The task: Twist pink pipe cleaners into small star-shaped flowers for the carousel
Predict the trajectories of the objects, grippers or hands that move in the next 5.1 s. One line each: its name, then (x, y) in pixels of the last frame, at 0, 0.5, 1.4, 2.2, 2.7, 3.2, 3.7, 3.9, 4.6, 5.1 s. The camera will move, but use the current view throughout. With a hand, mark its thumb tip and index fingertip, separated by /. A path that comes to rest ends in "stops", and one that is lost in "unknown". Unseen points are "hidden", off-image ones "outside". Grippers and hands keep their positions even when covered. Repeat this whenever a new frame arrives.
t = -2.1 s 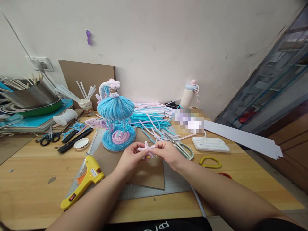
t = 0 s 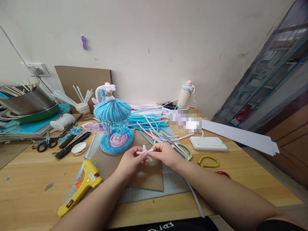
pink pipe cleaner star: (145, 153) (145, 153) (145, 152) (148, 153) (147, 152) (145, 153) (144, 150) (144, 150) (147, 159) (150, 157)
left hand: (149, 152)/(148, 154) (150, 152)/(148, 154) (148, 153)/(148, 154) (151, 155)/(149, 162) (149, 153)/(149, 158) (147, 154)/(145, 159) (146, 150)/(147, 154) (145, 149)/(146, 150) (149, 157)/(149, 160) (151, 157)/(149, 159)
right hand: (147, 153)/(151, 156) (147, 153)/(151, 156) (147, 153)/(150, 155) (151, 152)/(154, 155) (150, 152)/(153, 156) (151, 154)/(151, 156) (150, 156)/(147, 158) (150, 158)/(145, 158) (153, 159)/(148, 157) (152, 154)/(152, 159)

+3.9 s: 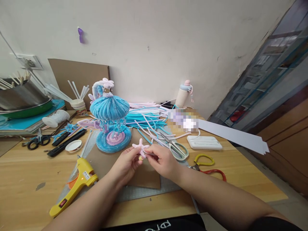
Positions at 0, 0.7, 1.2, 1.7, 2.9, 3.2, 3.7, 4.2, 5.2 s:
pink pipe cleaner star: (141, 148) (145, 157) (147, 156) (144, 150) (144, 149) (143, 149) (143, 149) (143, 148) (139, 145)
left hand: (143, 147)/(144, 148) (147, 155)/(146, 158) (149, 155)/(147, 157) (143, 151)/(141, 152) (144, 149)/(145, 152) (144, 149)/(145, 152) (145, 149)/(147, 152) (144, 149)/(145, 151) (140, 145)/(140, 147)
right hand: (148, 156)/(143, 156) (151, 157)/(146, 155) (151, 152)/(150, 157) (147, 154)/(146, 154) (147, 149)/(150, 157) (147, 150)/(148, 156) (145, 152)/(148, 156) (146, 152)/(147, 158) (141, 155)/(139, 160)

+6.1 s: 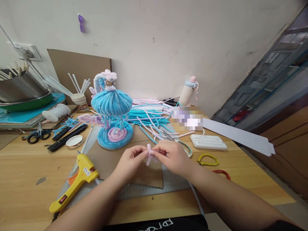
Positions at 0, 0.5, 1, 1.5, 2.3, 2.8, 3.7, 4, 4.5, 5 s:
pink pipe cleaner star: (150, 153) (149, 150) (152, 153) (150, 156) (148, 145) (146, 143) (145, 146) (152, 153) (157, 162) (149, 148)
left hand: (151, 151)/(152, 156) (151, 151)/(153, 153) (153, 153)/(155, 152) (152, 154)/(151, 159) (148, 147)/(147, 147) (146, 145)/(147, 144) (147, 146)/(146, 149) (154, 154)/(153, 157) (156, 164)/(156, 165) (149, 149)/(150, 151)
right hand: (152, 152)/(153, 156) (152, 151)/(153, 153) (155, 153)/(156, 156) (152, 156)/(154, 160) (150, 151)/(152, 152) (149, 152)/(148, 154) (154, 149)/(151, 151) (155, 146)/(154, 148) (158, 155)/(159, 155) (152, 151)/(153, 157)

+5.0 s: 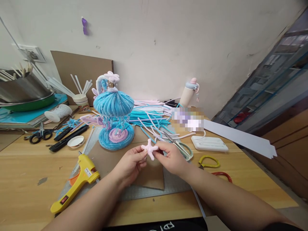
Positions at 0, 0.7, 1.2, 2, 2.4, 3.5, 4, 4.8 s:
pink pipe cleaner star: (150, 149) (148, 147) (148, 147) (148, 149) (146, 148) (151, 153) (152, 156) (139, 145)
left hand: (150, 150)/(151, 152) (151, 148)/(149, 149) (151, 151)/(151, 149) (152, 148)/(151, 156) (151, 151)/(149, 156) (151, 151)/(153, 155) (153, 153)/(154, 160) (141, 143)/(143, 144)
right hand: (153, 152)/(154, 158) (151, 150)/(151, 153) (151, 148)/(153, 149) (151, 148)/(156, 155) (152, 150)/(152, 153) (154, 151)/(152, 149) (152, 153)/(154, 153) (169, 123)/(167, 123)

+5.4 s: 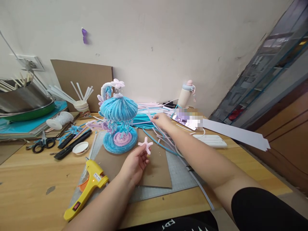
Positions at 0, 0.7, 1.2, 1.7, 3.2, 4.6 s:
pink pipe cleaner star: (146, 145) (147, 144) (147, 144) (153, 149) (159, 157) (148, 144)
long pink pipe cleaner: (165, 133) (174, 105) (163, 145) (169, 153) (178, 151) (190, 150)
left hand: (146, 144)/(149, 144) (146, 144)/(149, 144) (148, 145)/(148, 143) (155, 151)/(155, 148) (158, 155)/(163, 156) (149, 144)/(150, 144)
right hand: (150, 120)/(154, 122) (175, 104)/(169, 106) (162, 146)/(160, 146) (163, 155)/(160, 149) (160, 161)/(162, 151) (162, 150)/(158, 151)

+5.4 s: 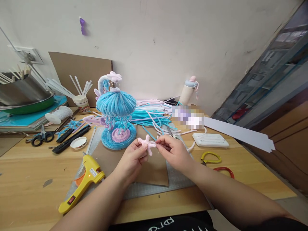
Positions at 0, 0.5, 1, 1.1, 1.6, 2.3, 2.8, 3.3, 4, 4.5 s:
pink pipe cleaner star: (147, 144) (145, 142) (156, 153) (156, 155) (157, 156) (158, 158) (148, 144) (146, 146) (145, 142) (147, 145)
long pink pipe cleaner: (189, 150) (191, 147) (194, 148) (195, 148) (193, 146) (194, 146) (198, 154) (187, 163) (171, 188) (176, 186)
left hand: (150, 144)/(147, 146) (147, 144)/(145, 143) (149, 153)/(156, 152) (149, 153)/(156, 152) (149, 160)/(158, 157) (150, 158)/(157, 156) (152, 144)/(148, 146) (152, 145)/(148, 148) (148, 143)/(149, 146) (152, 145)/(147, 150)
right hand: (157, 145)/(156, 145) (159, 143)/(158, 144) (159, 149)/(155, 150) (159, 151)/(156, 152) (162, 155)/(157, 155) (165, 156)/(157, 156) (157, 150)/(158, 150) (152, 160)/(150, 162) (157, 147)/(155, 148) (152, 149)/(152, 149)

